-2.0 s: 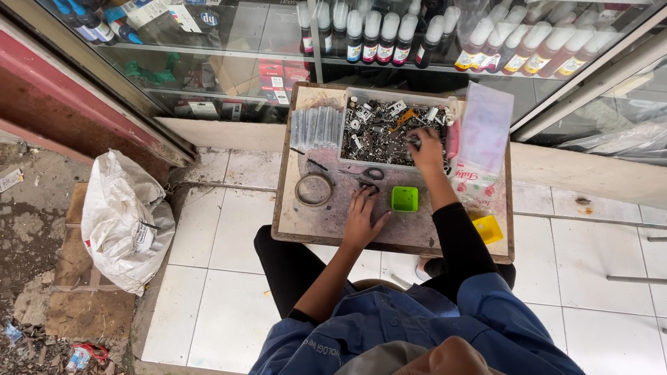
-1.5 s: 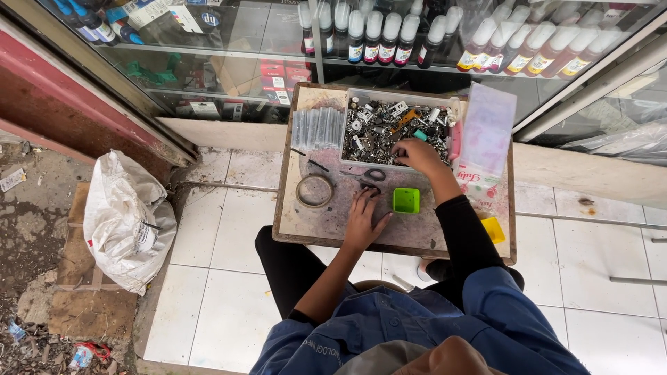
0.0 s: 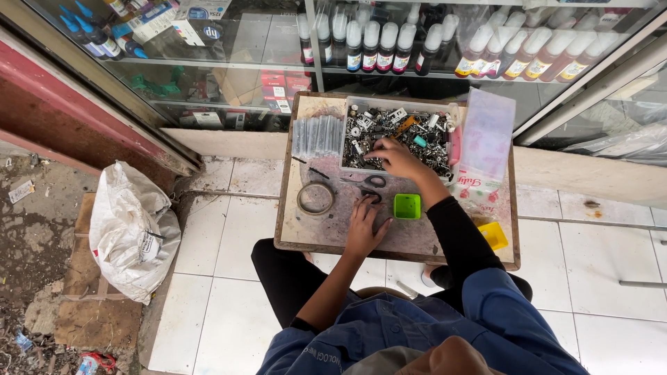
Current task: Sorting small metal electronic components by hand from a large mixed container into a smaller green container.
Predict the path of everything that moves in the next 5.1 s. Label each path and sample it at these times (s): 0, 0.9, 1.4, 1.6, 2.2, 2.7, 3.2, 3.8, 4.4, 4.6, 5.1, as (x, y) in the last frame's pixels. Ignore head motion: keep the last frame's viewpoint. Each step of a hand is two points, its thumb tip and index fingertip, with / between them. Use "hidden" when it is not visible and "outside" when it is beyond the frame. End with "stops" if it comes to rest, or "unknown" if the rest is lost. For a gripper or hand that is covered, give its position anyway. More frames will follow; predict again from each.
clump of small metal components: hidden (392, 136) (399, 143) (395, 147) (397, 148) (395, 149) (400, 147) (398, 146) (399, 145) (399, 146) (391, 145)
left hand: (390, 219)/(385, 204) (392, 220)/(386, 208) (377, 168)/(376, 154) (390, 139)/(394, 131) (401, 160)/(393, 127) (392, 153)/(394, 134) (392, 157)/(392, 145) (392, 154)/(393, 147) (389, 147)/(375, 149) (395, 155)/(388, 152) (392, 153)/(379, 161)
right hand: (384, 163)/(367, 159) (396, 135)/(393, 133) (395, 147)/(398, 134) (387, 154)/(391, 140) (418, 127)/(397, 128) (398, 140)/(395, 135) (409, 137)/(399, 130) (407, 138)/(396, 131) (412, 134)/(400, 128) (412, 137)/(403, 128) (400, 142)/(394, 131)

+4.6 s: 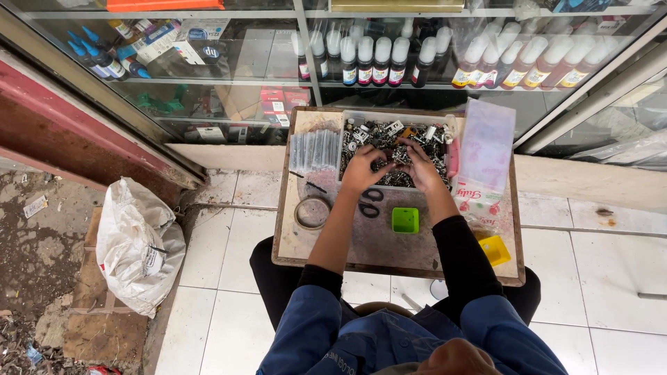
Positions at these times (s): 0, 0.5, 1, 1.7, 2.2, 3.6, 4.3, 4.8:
clump of small metal components: (396, 155) (389, 154) (391, 150) (384, 153) stops
left hand: (392, 164)/(384, 161) (390, 162)/(378, 170) (381, 154)/(371, 154) (383, 156)/(380, 142) (391, 161)/(385, 145) (378, 150)/(384, 141) (371, 147)/(371, 127) (385, 159)/(384, 135)
right hand: (409, 146)/(400, 137) (397, 152)/(390, 140) (404, 144)/(403, 141) (393, 153)/(391, 144) (393, 151)/(389, 145) (377, 161)/(389, 162) (404, 147)/(414, 128) (387, 157)/(388, 147)

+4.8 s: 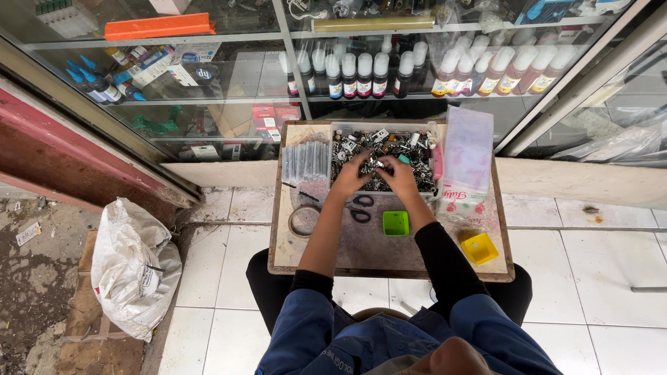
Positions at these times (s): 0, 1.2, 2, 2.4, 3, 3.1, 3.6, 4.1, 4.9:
clump of small metal components: (371, 166) (356, 158) (379, 232) (377, 234) (377, 238) (379, 238) stops
left hand: (374, 171)/(372, 148) (361, 156)/(351, 148) (378, 239)/(375, 219) (380, 243)/(374, 220) (386, 244)/(378, 223) (386, 245)/(380, 224) (379, 242)/(377, 225) stops
right hand: (377, 169)/(377, 159) (393, 157)/(388, 153) (385, 228)/(382, 224) (383, 237)/(381, 228) (382, 234)/(379, 233) (384, 233)/(384, 232) (391, 233)/(388, 230) (387, 237)/(381, 233) (385, 233)/(384, 230)

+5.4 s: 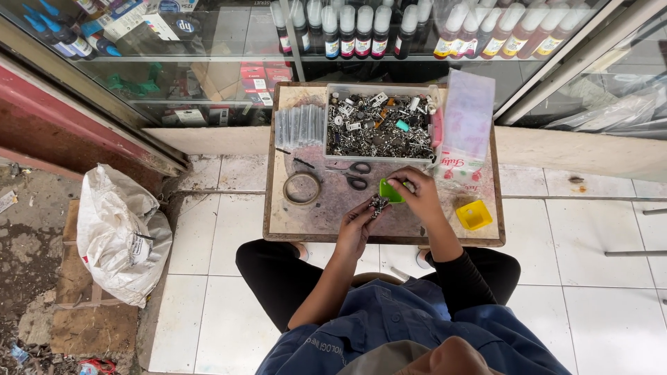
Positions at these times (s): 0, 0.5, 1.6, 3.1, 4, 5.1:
clump of small metal components: (377, 204) (366, 203) (372, 215) (358, 211) (364, 210) (359, 212)
left hand: (375, 210)/(377, 197) (361, 209)/(365, 197) (367, 206)/(371, 201) (351, 203)/(362, 196) (354, 206)/(359, 192) (353, 209)/(354, 194)
right hand: (389, 181)/(390, 179) (408, 141)/(408, 129) (377, 205)/(373, 196) (397, 194)/(398, 191) (365, 210)/(368, 216) (382, 198)/(382, 194)

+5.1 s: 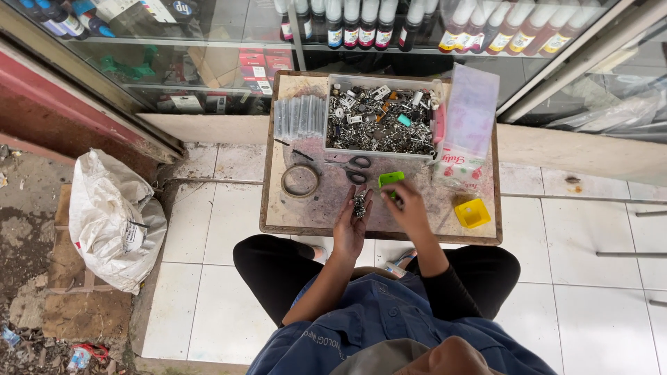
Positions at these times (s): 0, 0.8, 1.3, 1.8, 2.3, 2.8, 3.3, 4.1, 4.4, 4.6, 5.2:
right hand: (382, 191)/(382, 188) (372, 212)/(371, 209) (370, 209)/(370, 207) (373, 209)/(372, 207) (367, 210)/(368, 207) (392, 177)/(393, 174) (359, 206)/(365, 205) (381, 169)/(382, 166) (383, 175)/(383, 178) (355, 217)/(365, 211) (363, 205)/(364, 215)

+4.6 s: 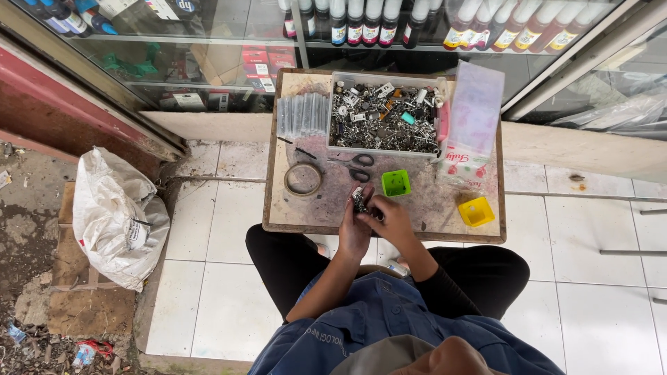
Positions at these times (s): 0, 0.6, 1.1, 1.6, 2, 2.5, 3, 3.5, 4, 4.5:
left hand: (350, 199)/(357, 183) (346, 197)/(362, 184) (351, 201)/(360, 188) (349, 200)/(355, 182) (347, 200)/(350, 181) (359, 201)/(361, 194) (364, 201)/(365, 196) (360, 200)/(362, 194) stops
right hand: (358, 215)/(368, 209) (367, 203)/(368, 213) (368, 206)/(365, 206) (411, 187)/(401, 174) (393, 181)/(385, 176) (371, 211)/(372, 203) (380, 207)/(379, 202) (376, 204)/(376, 200) (417, 183)/(397, 174) (372, 207)/(376, 189)

